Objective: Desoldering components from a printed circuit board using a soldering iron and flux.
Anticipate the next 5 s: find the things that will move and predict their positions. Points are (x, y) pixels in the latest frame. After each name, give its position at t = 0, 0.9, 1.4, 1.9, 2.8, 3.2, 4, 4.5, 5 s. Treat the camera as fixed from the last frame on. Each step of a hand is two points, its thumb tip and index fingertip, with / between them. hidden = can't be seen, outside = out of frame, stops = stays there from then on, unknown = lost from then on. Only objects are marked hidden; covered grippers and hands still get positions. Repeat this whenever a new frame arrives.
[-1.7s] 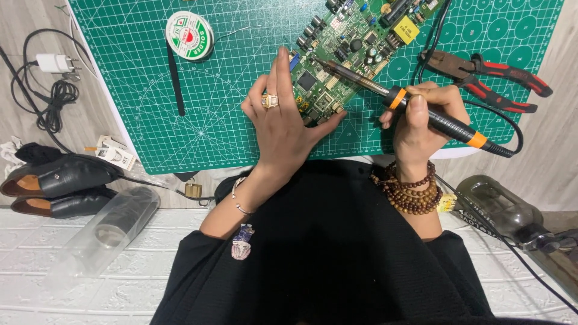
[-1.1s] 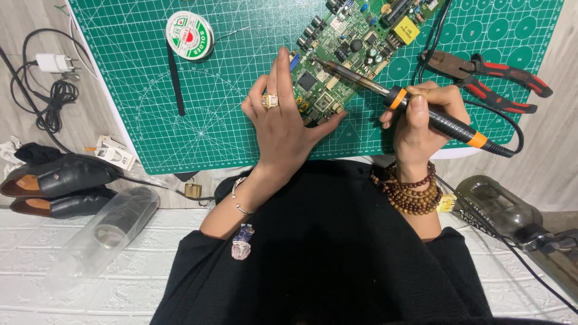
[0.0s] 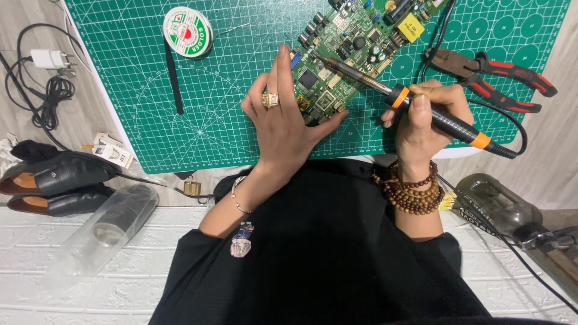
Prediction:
black and orange soldering iron: (401, 97) (404, 96) (407, 97) (408, 99) (403, 97) (407, 97) (399, 110) (394, 116) (394, 113)
green printed circuit board: (362, 40) (367, 33) (369, 33) (369, 35) (368, 39) (365, 39) (363, 27) stops
right hand: (423, 97)/(422, 99) (424, 99)/(426, 96) (429, 100)/(430, 96) (431, 101)/(427, 97) (423, 100)/(425, 97) (430, 96)/(427, 97) (417, 114)/(421, 108) (409, 118)/(417, 111) (408, 116)/(416, 110)

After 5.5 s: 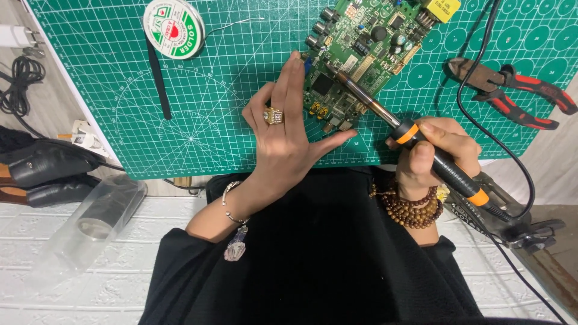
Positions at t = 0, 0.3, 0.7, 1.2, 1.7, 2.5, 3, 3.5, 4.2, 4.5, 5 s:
black and orange soldering iron: (407, 134) (406, 134) (404, 134) (406, 134) (407, 135) (402, 137) (420, 131) (428, 131) (431, 120) (425, 118) (423, 117)
black tweezers: (159, 80) (159, 80) (159, 80) (159, 80) (159, 80) (159, 80) (159, 80) (152, 103) (266, 76) (270, 66) (273, 67)
left hand: (359, 124)/(298, 70) (360, 125)/(298, 70) (360, 125)/(297, 70) (359, 122)/(298, 68) (359, 121)/(297, 68) (362, 129)/(298, 69) (199, 87)/(151, 67) (157, 106)/(148, 102) (297, 78)/(295, 64) (293, 66)/(290, 56) (296, 66)/(293, 56)
right hand: (423, 141)/(432, 132) (421, 142)/(428, 130) (418, 142)/(426, 131) (419, 142)/(426, 130) (424, 142)/(428, 131) (415, 147)/(420, 136) (443, 140)/(441, 134) (444, 136)/(435, 130) (459, 122)/(454, 118) (451, 120)/(447, 117) (449, 119)/(444, 116)

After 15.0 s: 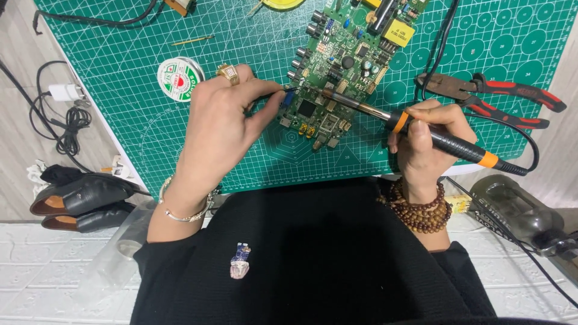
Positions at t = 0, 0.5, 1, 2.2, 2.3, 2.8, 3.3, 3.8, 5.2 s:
black and orange soldering iron: (399, 122) (401, 119) (402, 117) (400, 119) (401, 120) (403, 120) (401, 121) (404, 125) (385, 145)
left hand: (279, 99)/(280, 91) (280, 98)/(281, 92) (281, 99)/(282, 90) (280, 97)/(280, 88) (280, 97)/(280, 88) (280, 97)/(279, 88) (279, 98)/(279, 89) (277, 101)/(273, 96) (270, 95)/(266, 94)
right hand: (417, 121)/(418, 118) (414, 119)/(420, 116) (416, 117)/(419, 112) (417, 119)/(417, 113) (418, 118)/(416, 112) (421, 120)/(419, 113) (419, 120)/(417, 114) (425, 122)/(421, 119) (395, 151)/(408, 147)

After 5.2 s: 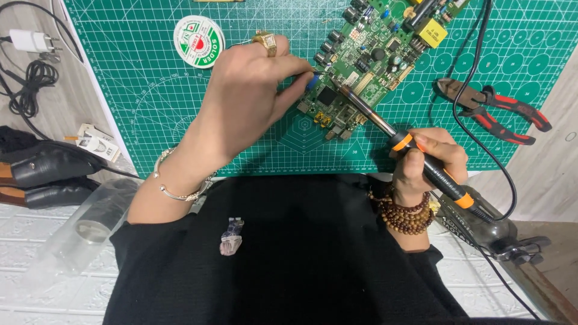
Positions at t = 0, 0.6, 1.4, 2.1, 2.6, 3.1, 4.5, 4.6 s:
black and orange soldering iron: (403, 142) (410, 142) (443, 144) (441, 135) stops
black tweezers: (290, 79) (293, 79) (294, 74) (296, 73) (300, 73) (307, 80) (319, 87) (320, 88)
left hand: (307, 74)/(305, 72) (310, 76)/(310, 76) (316, 79)/(314, 71) (317, 76)/(316, 68) (322, 74)/(319, 68) (324, 84)/(323, 72) (331, 83)/(326, 80) (330, 85)/(329, 81)
right hand: (415, 148)/(424, 146) (426, 145)/(433, 144) (469, 151)/(464, 144) (469, 142)/(461, 135) (468, 142)/(461, 135) (470, 139)/(463, 134) stops

